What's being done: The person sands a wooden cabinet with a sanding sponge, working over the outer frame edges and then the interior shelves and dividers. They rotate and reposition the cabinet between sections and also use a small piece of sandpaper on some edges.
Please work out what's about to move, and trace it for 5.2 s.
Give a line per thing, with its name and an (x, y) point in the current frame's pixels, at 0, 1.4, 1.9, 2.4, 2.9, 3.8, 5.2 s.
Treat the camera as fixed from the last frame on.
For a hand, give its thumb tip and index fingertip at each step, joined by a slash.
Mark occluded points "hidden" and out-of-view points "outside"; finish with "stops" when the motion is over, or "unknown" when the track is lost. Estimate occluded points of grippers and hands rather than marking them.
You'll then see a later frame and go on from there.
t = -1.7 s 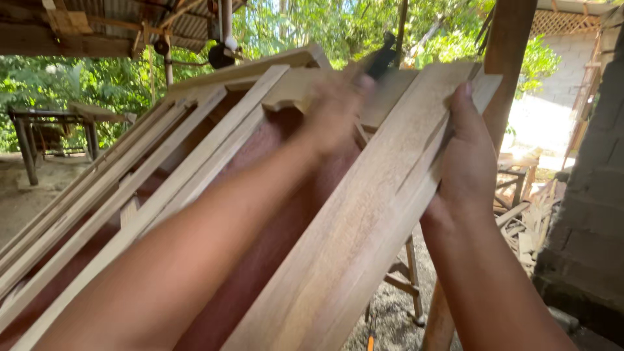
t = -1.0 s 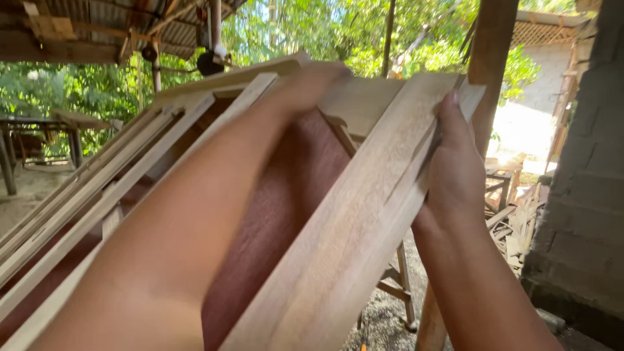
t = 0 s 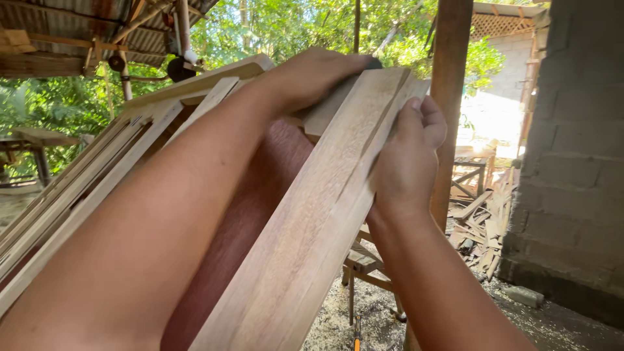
black and tan sandpaper piece: (371, 64) (78, 265) (208, 123) (132, 195) (227, 88) (227, 84) outside
left hand: (357, 67)/(366, 72) (69, 293)/(72, 254) (204, 153)/(214, 123) (120, 208)/(140, 183) (223, 112)/(238, 86) (213, 111)/(224, 89) outside
right hand: (418, 102)/(418, 94) (309, 200)/(310, 163) (200, 208)/(219, 144) (161, 232)/(218, 147) (163, 235)/(216, 152) (159, 236)/(212, 152) (150, 268)/(205, 166)

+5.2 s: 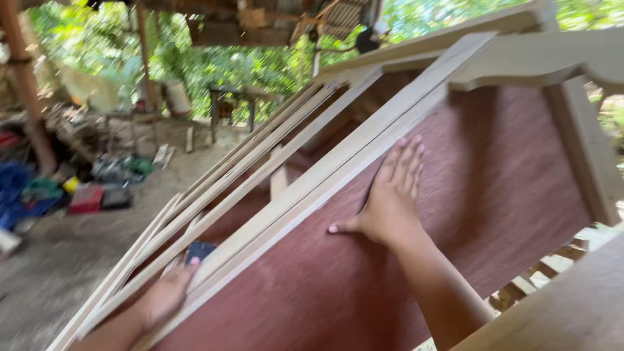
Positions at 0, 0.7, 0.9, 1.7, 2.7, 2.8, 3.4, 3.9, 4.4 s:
black and tan sandpaper piece: (198, 253) (148, 300) (272, 209) (332, 163) (408, 93) (396, 101) (240, 236) (113, 345) (228, 255)
left hand: (202, 253)/(211, 263) (149, 301)/(158, 301) (278, 234)/(282, 215) (334, 185)/(330, 148) (408, 134)/(421, 102) (396, 143)/(412, 111) (245, 250)/(252, 222) outside/(128, 318) (243, 283)/(231, 248)
right hand: (332, 225)/(409, 139) (299, 243)/(374, 168) (308, 241)/(377, 169) (291, 252)/(363, 176) (290, 245)/(364, 180) (293, 248)/(366, 182) (306, 247)/(379, 177) (265, 290)/(298, 199) (265, 280)/(299, 201)

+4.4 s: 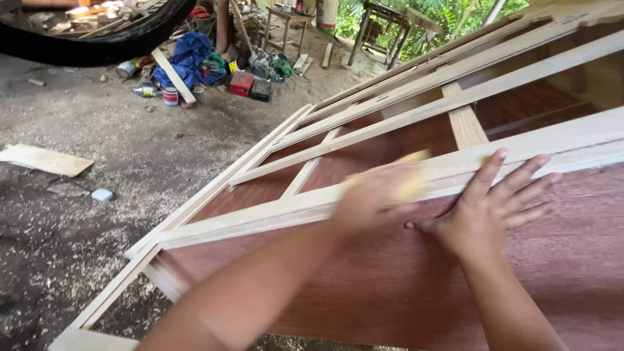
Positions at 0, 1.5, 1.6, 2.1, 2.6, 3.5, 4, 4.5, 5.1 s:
black and tan sandpaper piece: (402, 177) (244, 278) (234, 268) (188, 252) (41, 208) (73, 158) (164, 110) (246, 111) (324, 176)
left hand: (408, 211)/(405, 171) (222, 280)/(229, 255) (216, 271)/(222, 248) (165, 243)/(192, 229) (15, 199)/(34, 212) (60, 134)/(78, 153) (163, 90)/(171, 105) (254, 99)/(258, 109) (338, 163)/(337, 176)
right hand: (414, 217)/(508, 153) (351, 312)/(301, 283) (363, 325)/(318, 290) outside (164, 239)/(202, 224) (94, 152)/(119, 160) (201, 118)/(211, 127) (284, 138)/(287, 145) (362, 228)/(380, 234)

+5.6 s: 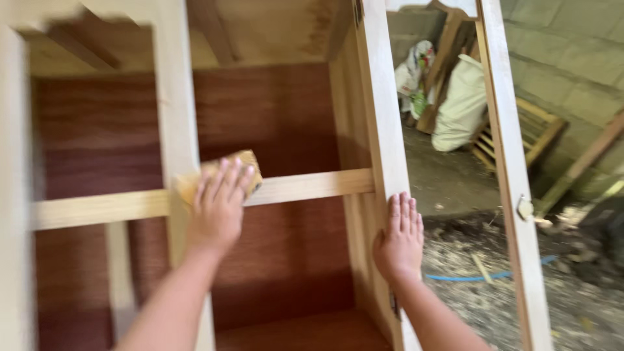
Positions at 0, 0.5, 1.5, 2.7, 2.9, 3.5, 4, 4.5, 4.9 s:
black and tan sandpaper piece: (224, 175) (336, 176) (336, 180) (348, 174) (339, 181) (347, 179) (341, 180) (233, 182) (328, 171)
left hand: (236, 191)/(250, 165) (357, 185)/(359, 189) (338, 200)/(337, 172) (359, 191)/(360, 170) (339, 193)/(340, 171) (358, 190)/(363, 168) (345, 190)/(351, 171) (256, 195)/(258, 174) (341, 191)/(345, 177)
right hand: (384, 230)/(399, 195) (388, 230)/(405, 202) (412, 228)/(418, 206) (386, 232)/(424, 205) stops

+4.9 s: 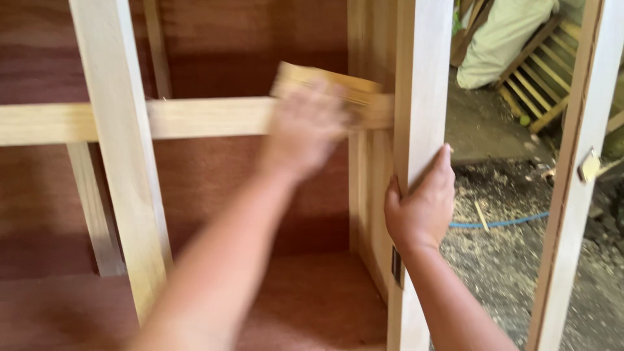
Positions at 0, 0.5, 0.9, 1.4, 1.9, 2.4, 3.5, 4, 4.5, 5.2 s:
black and tan sandpaper piece: (327, 95) (234, 276) (357, 326) (288, 332) (238, 340) (311, 327) (301, 338) (352, 333) (358, 331) (288, 297)
left hand: (342, 124)/(349, 105) (241, 297)/(267, 273) outside/(324, 350) (317, 343)/(300, 328) outside/(266, 331) outside/(328, 346) outside outside (347, 340)/(342, 330) (270, 300)/(276, 306)
right hand: (395, 178)/(453, 147) (391, 244)/(443, 215) (400, 304)/(443, 282) (401, 301)/(445, 281) (413, 298)/(456, 279) (430, 294)/(472, 277) (407, 297)/(452, 279) (407, 294)/(451, 276) (405, 294)/(450, 275) (388, 282)/(428, 259)

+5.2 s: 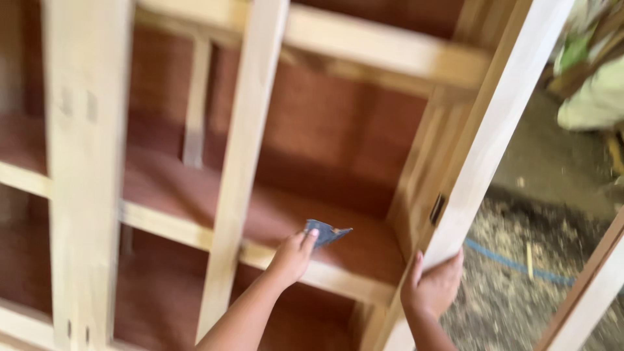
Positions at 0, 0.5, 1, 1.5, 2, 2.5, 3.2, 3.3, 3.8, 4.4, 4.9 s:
black and tan sandpaper piece: (325, 233) (254, 140) (256, 49) (258, 62) (255, 64) (243, 64) (143, 118) (117, 129) outside outside outside
wooden cabinet door frame with hook latch: (249, 127) (249, 127) (249, 127) (249, 127) (249, 127) (288, 91) (207, 66) (155, 58) (8, 39) outside (1, 62)
left hand: (310, 228)/(311, 238) (246, 131)/(250, 131) (245, 5)/(241, 1) (248, 29)/(249, 19) (245, 32)/(246, 24) (222, 42)/(230, 37) (125, 137)/(131, 99) (110, 156)/(117, 116) outside outside outside
right hand: (418, 255)/(465, 249) (372, 226)/(421, 211) (308, 145)/(349, 107) (286, 40)/(314, 31) (291, 57)/(318, 33) (257, 159)/(260, 163) (214, 143)/(176, 138) (176, 142)/(140, 134) outside/(20, 83) outside (46, 137)/(22, 154)

